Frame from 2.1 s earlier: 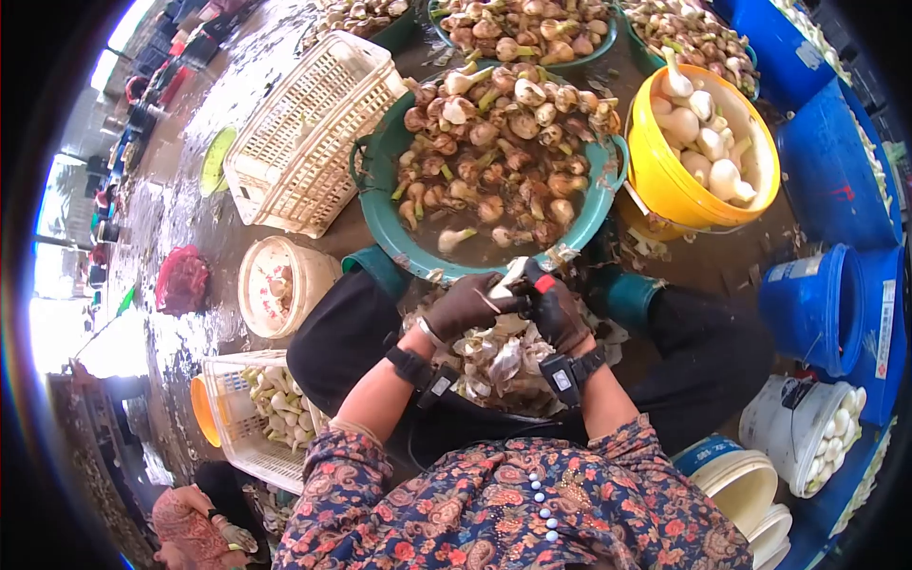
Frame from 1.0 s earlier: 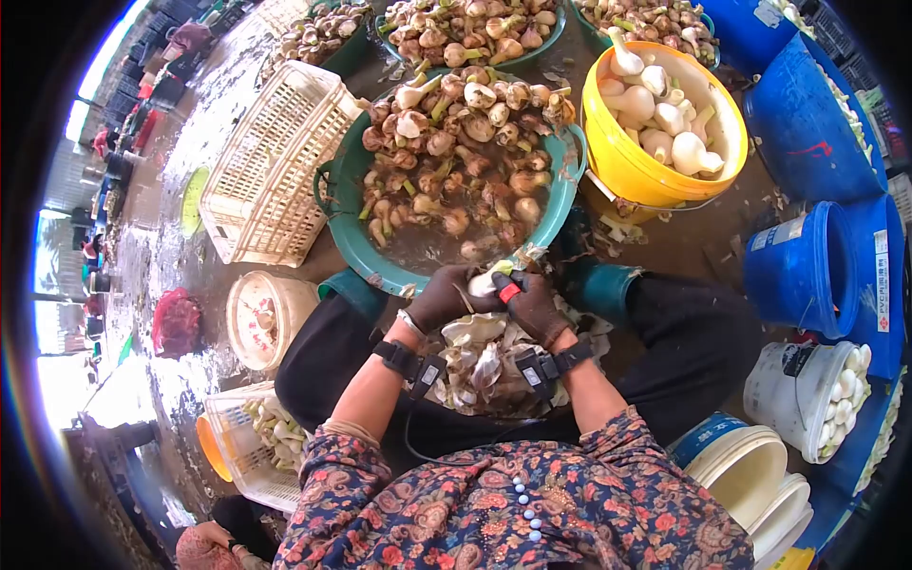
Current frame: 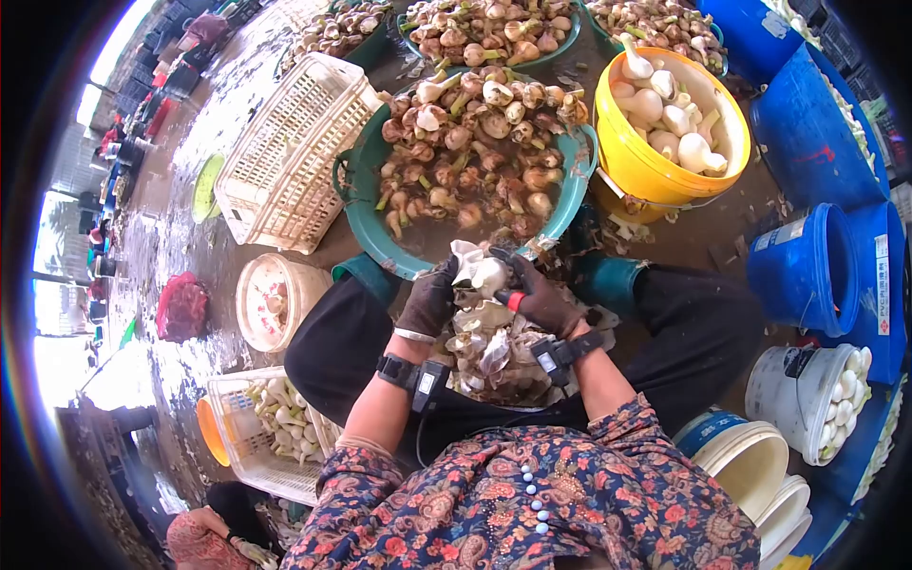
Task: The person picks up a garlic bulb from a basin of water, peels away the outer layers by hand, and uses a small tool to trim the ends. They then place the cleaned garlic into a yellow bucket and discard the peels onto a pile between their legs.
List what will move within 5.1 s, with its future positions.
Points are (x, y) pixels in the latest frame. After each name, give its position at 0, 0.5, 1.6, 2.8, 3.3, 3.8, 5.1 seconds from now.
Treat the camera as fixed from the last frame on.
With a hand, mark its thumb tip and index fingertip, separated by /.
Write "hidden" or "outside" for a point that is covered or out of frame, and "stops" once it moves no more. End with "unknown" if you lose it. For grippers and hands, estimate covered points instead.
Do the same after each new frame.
small thin knife: (453, 320) (425, 339) (484, 281) hidden hidden hidden hidden
pale garlic bulb: (489, 275) (537, 258) hidden hidden hidden hidden hidden
small garlic bulb with stem: hidden hidden (504, 265) (510, 299) (499, 300) (470, 284) (453, 309)
left hand: (452, 255)/(474, 256) (454, 353)/(454, 346) (516, 282)/(514, 257) (494, 294)/(498, 290) (496, 309)/(483, 309) (469, 296)/(467, 268) (453, 334)/(448, 327)
right hand: (495, 291)/(491, 255) (560, 244)/(541, 241) (517, 246)/(515, 259) (514, 273)/(510, 276) (511, 285)/(505, 282) (500, 306)/(494, 270) (477, 299)/(481, 293)

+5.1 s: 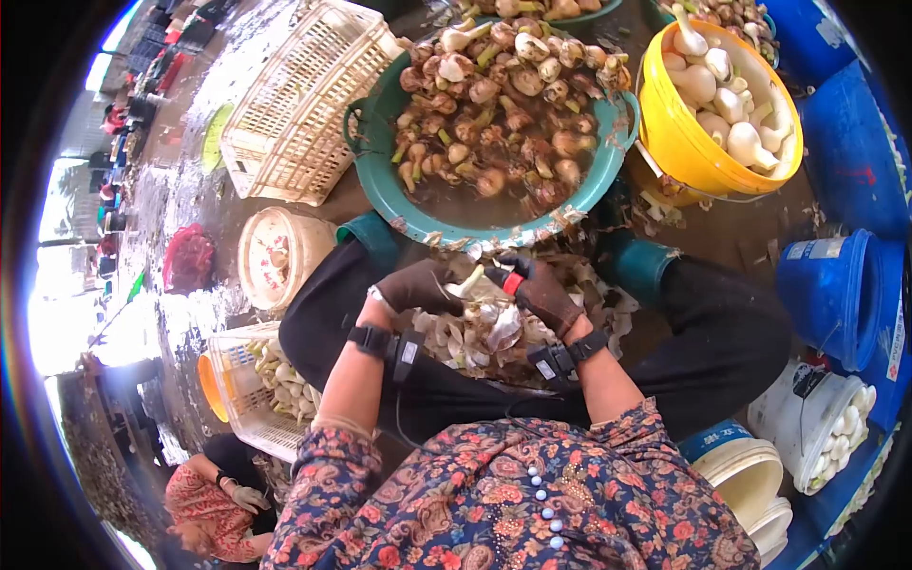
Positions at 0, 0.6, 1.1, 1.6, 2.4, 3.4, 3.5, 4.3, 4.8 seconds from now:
small thin knife: hidden (473, 321) hidden hidden hidden (494, 289) (488, 284) (461, 303) (444, 315)
small garlic bulb with stem: (465, 282) (472, 288) (495, 281) (324, 218) hidden hidden hidden hidden hidden
large garlic bulb: (490, 182) (490, 182) (490, 182) (490, 182) (495, 190) (547, 263) (541, 268) (507, 278) (537, 278)
left hand: (462, 310)/(458, 301) (489, 281)/(484, 266) (463, 267)/(473, 251) (363, 234)/(357, 219) (504, 204)/(500, 195) (536, 292)/(528, 239) (528, 280)/(511, 223) (478, 259)/(488, 244) (483, 315)/(490, 305)
right hand: (492, 274)/(496, 266) (517, 287)/(506, 290) (537, 279)/(524, 283) (551, 252)/(530, 262) (553, 227)/(546, 236) (575, 237)/(536, 238) (552, 253)/(535, 250) (517, 294)/(509, 257) (560, 245)/(546, 243)

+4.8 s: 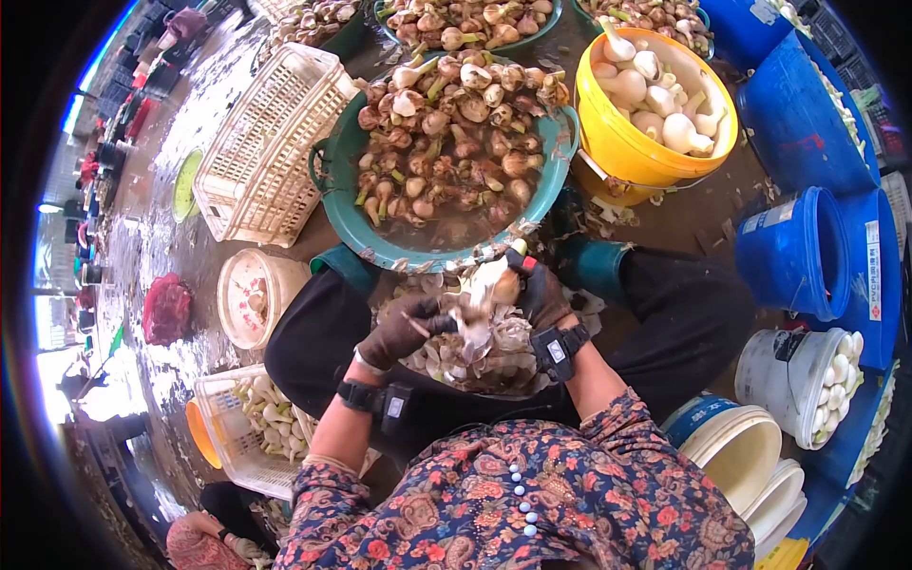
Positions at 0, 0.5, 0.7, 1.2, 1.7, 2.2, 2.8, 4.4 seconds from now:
small thin knife: (416, 326) (460, 298) (471, 308) (464, 291) (451, 296) (454, 288) (440, 260) hidden
large garlic bulb: (497, 284) (496, 264) (498, 271) (486, 261) (486, 258) (485, 257) (496, 256) (696, 101)
left hand: (452, 321)/(457, 314) (488, 286)/(485, 266) (488, 295)/(483, 283) (487, 277)/(473, 255) (475, 276)/(469, 275) (470, 277)/(461, 280) (456, 251)/(447, 251) (530, 203)/(525, 195)
right hand: (516, 253)/(503, 253) (502, 245)/(506, 247) (503, 251)/(509, 254) (508, 248)/(504, 257) (508, 249)/(505, 253) (500, 256)/(505, 253) (538, 240)/(518, 247) (541, 214)/(536, 218)

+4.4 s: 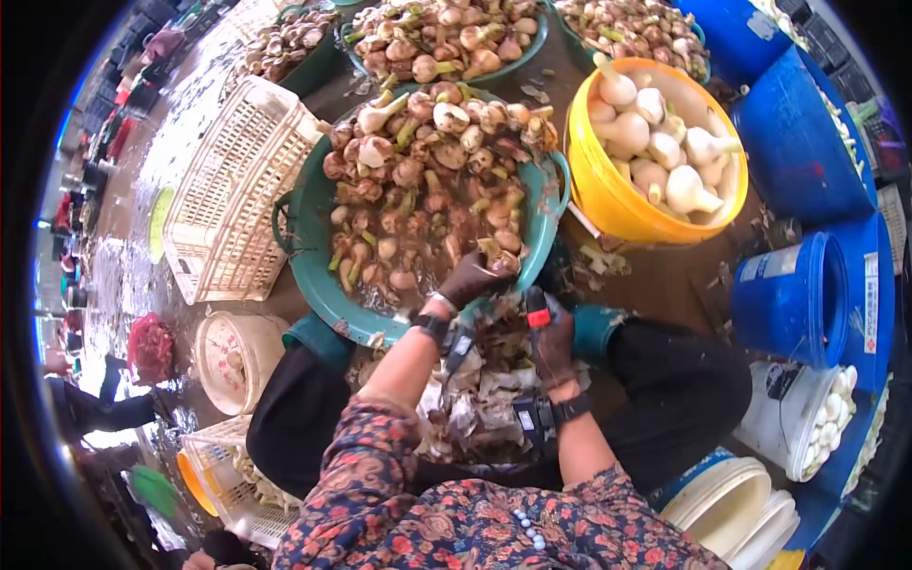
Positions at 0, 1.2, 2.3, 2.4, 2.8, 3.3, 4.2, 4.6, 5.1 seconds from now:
small thin knife: hidden (444, 384) hidden hidden (434, 391) (426, 411) (444, 358) (422, 361) (437, 364)
garlic bulb with red spot: (502, 262) (486, 359) (474, 355) (485, 335) (479, 343) (499, 324) (485, 330) (483, 335) (674, 126)
left hand: (514, 274)/(509, 261) (475, 377)/(467, 350) (419, 381)/(423, 364) (385, 378)/(396, 372) (465, 382)/(454, 339) (436, 406)/(424, 402) (462, 348)/(455, 350) (437, 351)/(417, 336) (463, 283)/(471, 265)
right hand: (528, 295)/(522, 295) (492, 341)/(482, 355) (498, 334)/(482, 337) (514, 323)/(496, 326) (500, 324)/(494, 323) (530, 317)/(510, 317) (513, 327)/(503, 324) (518, 322)/(490, 320) (537, 289)/(521, 285)

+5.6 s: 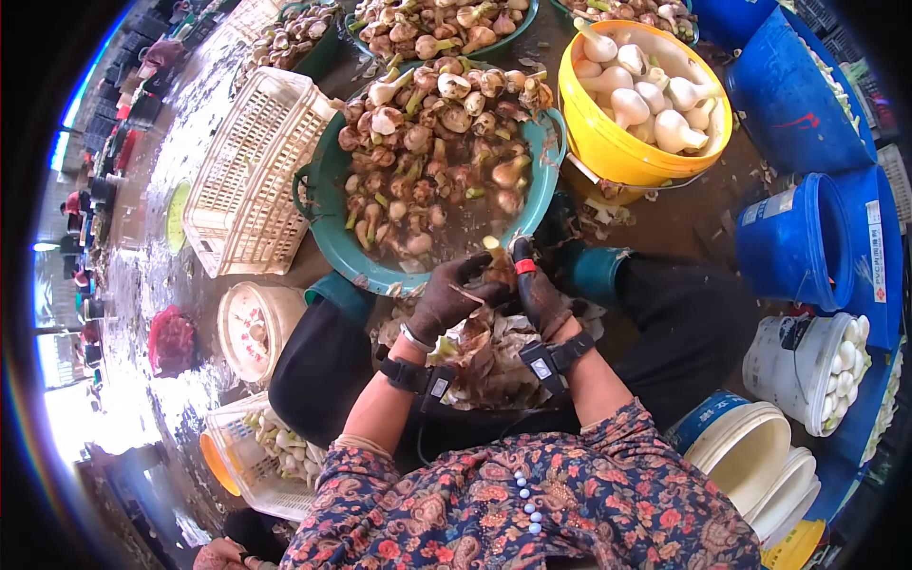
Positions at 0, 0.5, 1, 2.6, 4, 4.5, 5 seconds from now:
small thin knife: (467, 295) (465, 323) (452, 311) hidden hidden (456, 313) (465, 324)
brown garlic bulb with stem: (499, 266) (484, 286) (481, 290) (461, 304) hidden hidden hidden
purple-tinged garlic bulb: (418, 244) (418, 244) (418, 244) (418, 244) (437, 239) (475, 295) (487, 291)
left hand: (500, 285)/(493, 256) (494, 311)/(480, 274) (484, 313)/(482, 284) (445, 300)/(457, 292) (448, 247)/(435, 249) (478, 314)/(473, 272) (494, 308)/(462, 262)
right hand: (510, 251)/(493, 255) (507, 262)/(494, 279) (497, 284)/(493, 291) (486, 324)/(465, 284) (505, 244)/(492, 262) (484, 274)/(495, 283) (513, 265)/(482, 270)

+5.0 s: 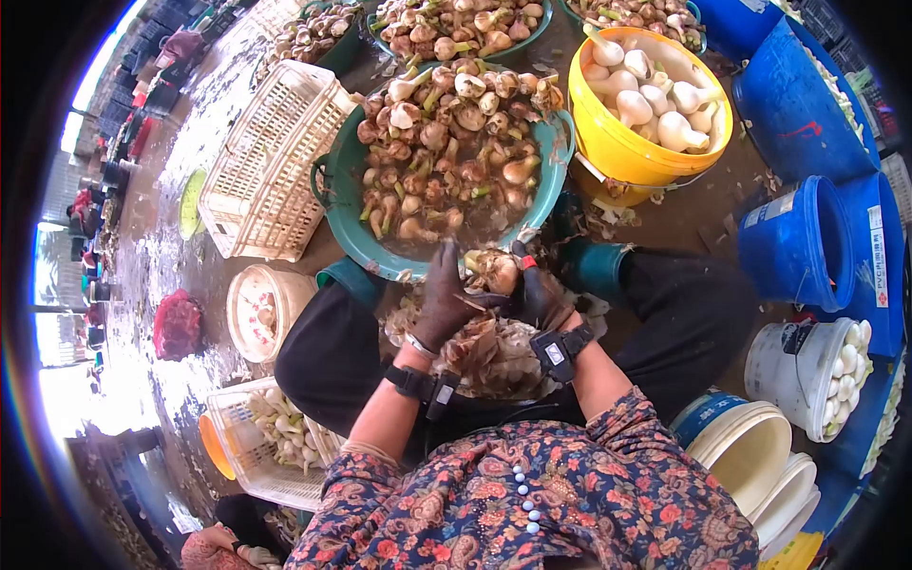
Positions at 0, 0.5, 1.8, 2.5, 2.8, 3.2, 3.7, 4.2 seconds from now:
small thin knife: (472, 304) (453, 290) hidden (443, 351) (426, 317) (461, 286) (457, 286) hidden
purple-tinged garlic bulb: (494, 272) (494, 289) (479, 287) (519, 256) (510, 252) (502, 262) (476, 269) hidden
left hand: (500, 289)/(471, 244) (478, 285)/(476, 281) (456, 276)/(470, 278) (465, 338)/(466, 325) (449, 318)/(437, 309) (462, 264)/(451, 262) (476, 271)/(469, 248) (433, 241)/(424, 218)
right hand: (520, 249)/(490, 255) (492, 275)/(479, 270) (481, 305)/(476, 269) (538, 238)/(526, 244) (533, 241)/(517, 239) (527, 256)/(512, 255) (523, 247)/(490, 269) (509, 241)/(491, 261)

